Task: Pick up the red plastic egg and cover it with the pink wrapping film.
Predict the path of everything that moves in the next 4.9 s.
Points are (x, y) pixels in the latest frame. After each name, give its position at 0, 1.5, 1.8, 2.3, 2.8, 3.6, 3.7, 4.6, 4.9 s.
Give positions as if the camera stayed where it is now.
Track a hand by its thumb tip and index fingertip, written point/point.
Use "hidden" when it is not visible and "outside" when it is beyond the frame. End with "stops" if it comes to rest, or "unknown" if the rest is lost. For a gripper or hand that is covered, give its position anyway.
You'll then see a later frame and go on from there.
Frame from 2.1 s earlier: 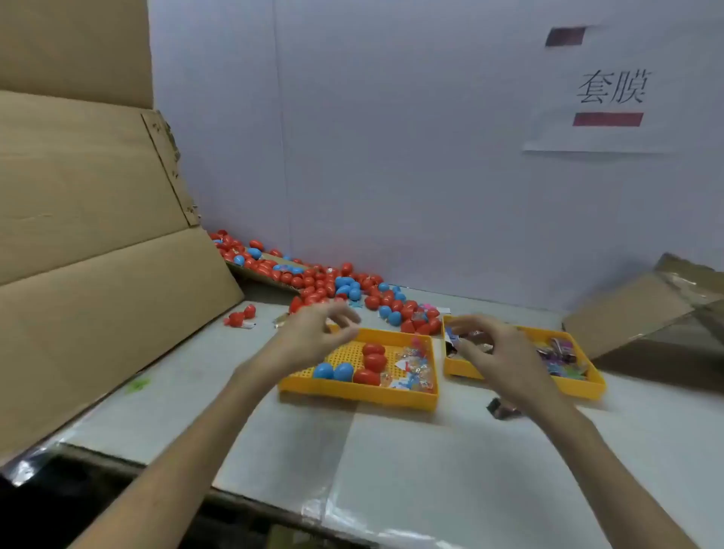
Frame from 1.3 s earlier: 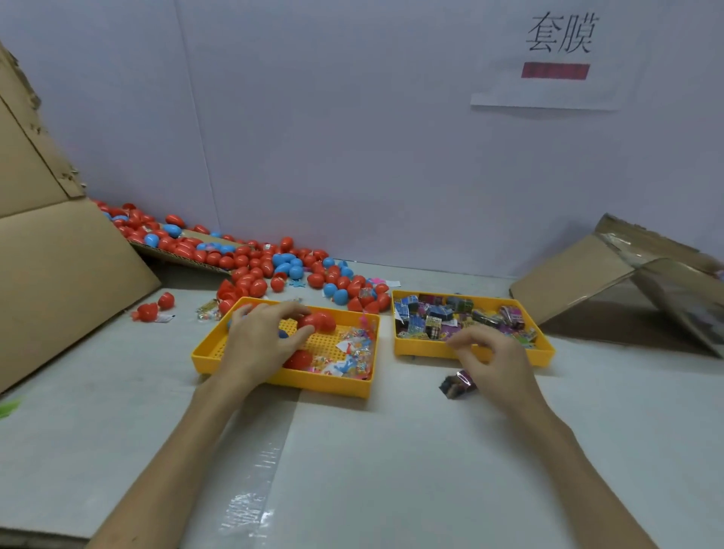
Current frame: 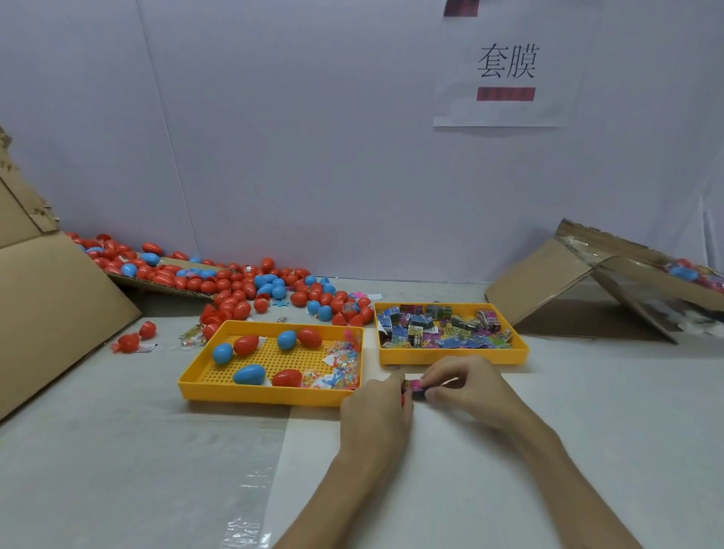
pink wrapping film: (415, 386) (417, 373) (420, 375) (419, 366) (412, 359) (426, 358) stops
left hand: (410, 379)/(404, 376) (412, 357)/(418, 376) (414, 359)/(425, 377) (411, 357)/(425, 374) (406, 355)/(429, 372) (414, 352)/(422, 357) (420, 354)/(427, 365) (423, 361)/(437, 374) (424, 366)/(436, 383)
right hand: (427, 393)/(418, 385) (417, 381)/(414, 362) (423, 374)/(419, 372) (420, 371)/(411, 366) (412, 362)/(411, 353) (431, 354)/(427, 355) (429, 356)/(425, 357) (431, 350)/(419, 359) (425, 349)/(419, 355)

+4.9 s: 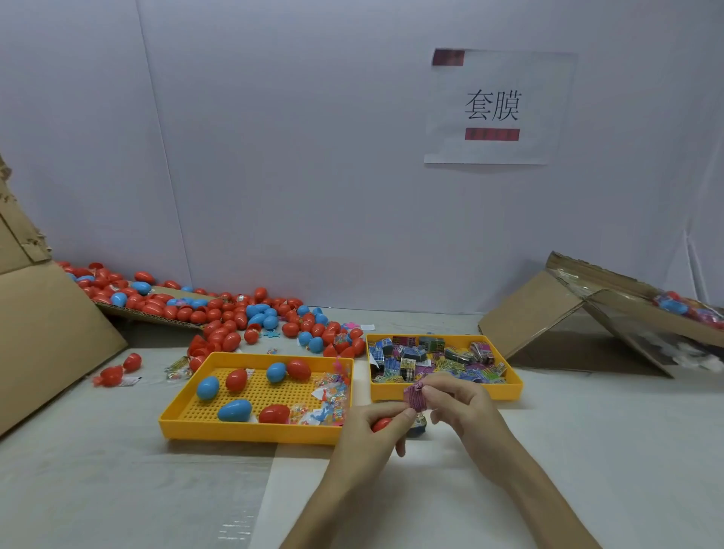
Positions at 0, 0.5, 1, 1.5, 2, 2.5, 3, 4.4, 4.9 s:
red plastic egg: (382, 424) (385, 436) (363, 404) (378, 418) (377, 419) (377, 424) (391, 420) (400, 413) (400, 418)
pink wrapping film: (415, 396) (418, 392) (458, 387) (418, 409) (414, 406) (413, 408) (431, 386) (421, 400) (414, 406)
left hand: (415, 403)/(428, 422) (408, 389)/(421, 407) (389, 382)/(396, 367) (416, 401)/(415, 416) (414, 400)/(422, 409) (409, 406)/(421, 423) (387, 397)/(420, 393) (398, 388)/(409, 395) (403, 390)/(408, 402)
right hand: (416, 385)/(410, 392) (427, 387)/(418, 391) (457, 372)/(453, 376) (421, 420)/(408, 394) (411, 405)/(414, 399) (414, 400)/(420, 395) (436, 387)/(440, 377) (426, 394)/(421, 378) (417, 402)/(417, 386)

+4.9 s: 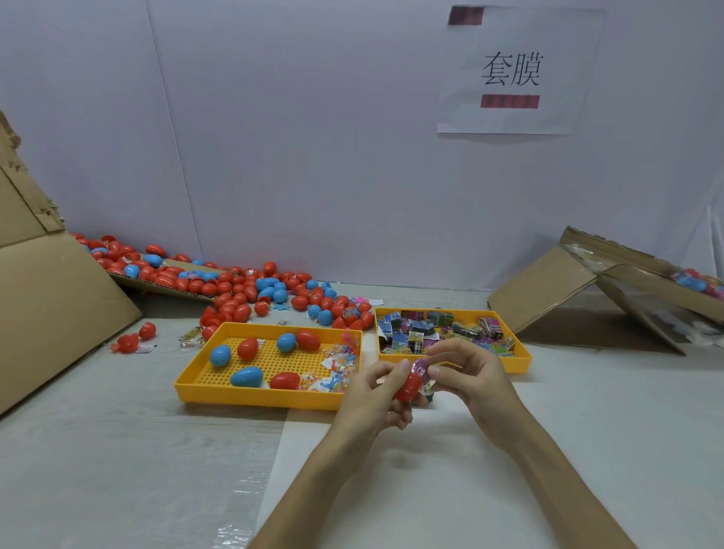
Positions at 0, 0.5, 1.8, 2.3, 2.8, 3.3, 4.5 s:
red plastic egg: (408, 386) (400, 390) (409, 371) (400, 362) (401, 366) (397, 360) (404, 363)
pink wrapping film: (422, 375) (412, 391) (419, 366) (398, 351) (398, 353) (394, 350) (399, 353)
left hand: (411, 359)/(416, 372) (396, 351)/(403, 379) (412, 362)/(416, 357) (409, 363)/(414, 366) (394, 353)/(411, 365) (387, 350)/(417, 357) (397, 357)/(430, 376)
right hand: (425, 371)/(425, 355) (408, 387)/(409, 377) (418, 364)/(429, 355) (401, 379)/(401, 349) (403, 381)/(402, 354) (401, 377)/(404, 344) (406, 378)/(407, 358)

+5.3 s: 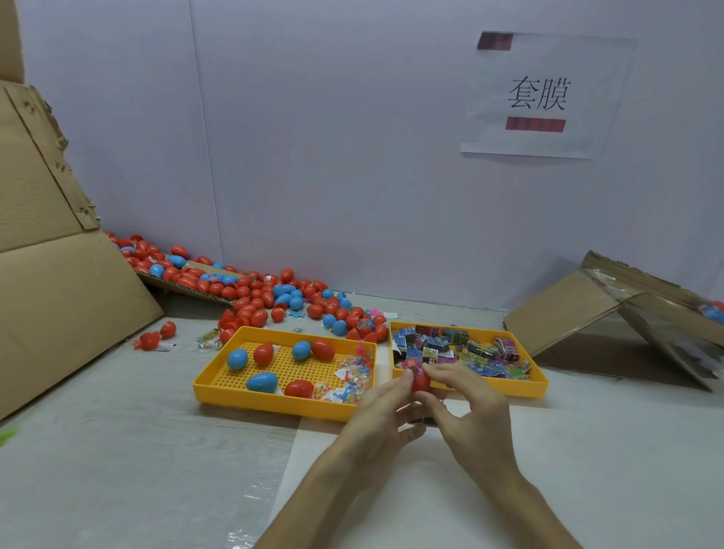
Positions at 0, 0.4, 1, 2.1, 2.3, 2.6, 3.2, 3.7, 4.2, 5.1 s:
red plastic egg: (420, 379) (421, 381) (423, 381) (426, 378) (429, 380) (427, 379) (418, 378) (414, 382) (418, 377) (439, 383)
pink wrapping film: (414, 367) (415, 368) (418, 368) (418, 369) (421, 371) (420, 369) (415, 372) (411, 377) (415, 371) (439, 374)
left hand: (416, 367)/(432, 376) (415, 370)/(436, 381) (420, 368)/(443, 379) (425, 371)/(441, 376) (429, 373)/(450, 378) (427, 372)/(450, 375) (424, 379)/(443, 381) (404, 360)/(432, 368) (402, 367)/(418, 370) (406, 370)/(423, 381)

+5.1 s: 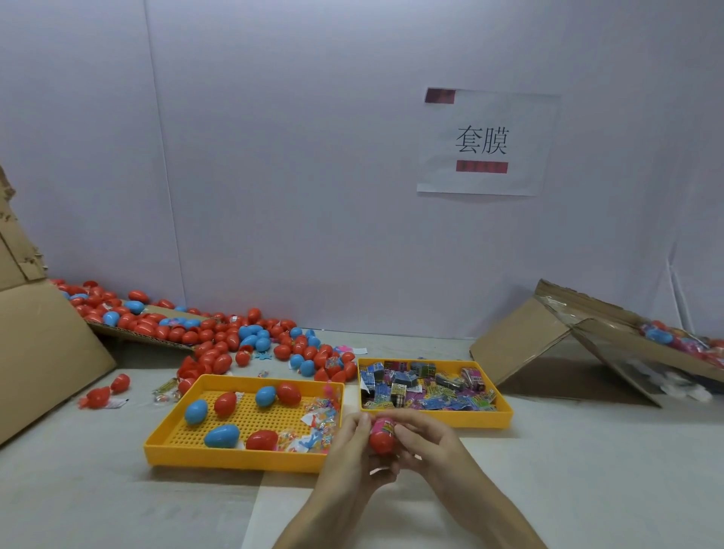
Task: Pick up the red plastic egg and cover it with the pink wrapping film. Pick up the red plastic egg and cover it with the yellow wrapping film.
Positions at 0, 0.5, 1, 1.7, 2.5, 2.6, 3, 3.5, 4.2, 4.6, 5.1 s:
red plastic egg: (382, 438) (386, 423) (394, 423) (392, 426) (652, 310) (667, 332) stops
pink wrapping film: (382, 429) (390, 418) (394, 423) (391, 424) (652, 310) (667, 332) stops
red plastic egg: (261, 440) (261, 440) (261, 440) (261, 440) (261, 440) (261, 440) (264, 441) (267, 441) (354, 442) hidden hidden
yellow wrapping film: (403, 448) (403, 448) (403, 448) (403, 448) (403, 448) (403, 448) (403, 448) (387, 444) (391, 434) (380, 452) (417, 432)
dark bundle of wrapping films: (401, 458) (401, 458) (401, 458) (401, 458) (401, 458) (401, 458) (401, 458) (385, 450) (392, 449) (377, 454) (377, 450)
left hand: (371, 412)/(389, 422) (395, 423)/(384, 418) (385, 419)/(383, 425) (367, 416)/(384, 418) (388, 435)/(404, 448) (395, 442)/(409, 455) (305, 390)/(314, 382) (278, 431)/(280, 419) (366, 429)/(388, 431) (375, 441)/(381, 418) (388, 440)/(379, 401)
right hand: (385, 427)/(374, 415) (397, 419)/(396, 411) (390, 427)/(392, 416) (390, 423)/(391, 405) (494, 348)/(480, 342) (473, 363)/(458, 359) (406, 394)/(402, 395) (405, 459)/(384, 448) (396, 474)/(408, 463) (399, 467)/(392, 467) (416, 426)/(418, 421)

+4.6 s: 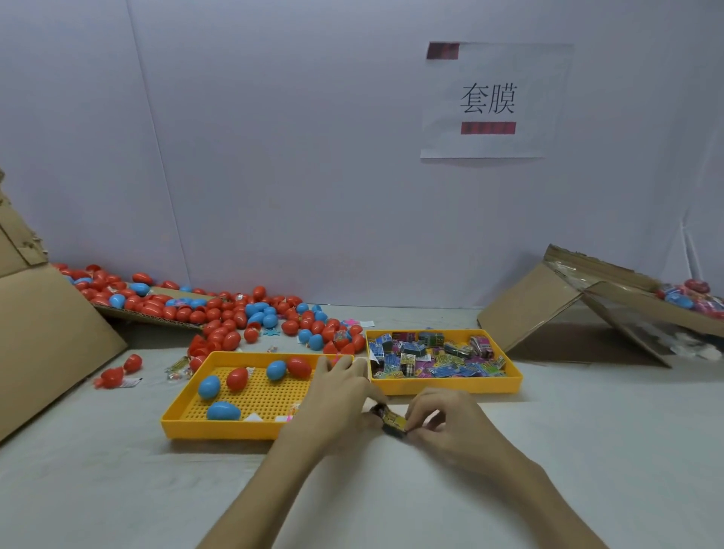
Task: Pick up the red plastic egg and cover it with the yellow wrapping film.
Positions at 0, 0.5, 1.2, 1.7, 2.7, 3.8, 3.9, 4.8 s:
red plastic egg: hidden hidden (373, 400) (379, 407) (377, 405) (394, 390) stops
yellow wrapping film: (394, 419) (430, 398) (415, 393) (411, 403) (410, 401) (417, 385) (416, 385) (404, 391)
left hand: (387, 409)/(392, 387) (400, 408)/(390, 371) (411, 394)/(413, 394) (410, 397)/(404, 409) (403, 385)/(413, 409) (412, 397)/(388, 362) (412, 396)/(391, 365) (405, 385)/(400, 371)
right hand: (412, 433)/(405, 433) (428, 393)/(430, 389) (427, 392)/(427, 385) (413, 404)/(414, 401) (421, 402)/(412, 401) (434, 387)/(420, 376) (433, 387)/(420, 377) (416, 394)/(414, 388)

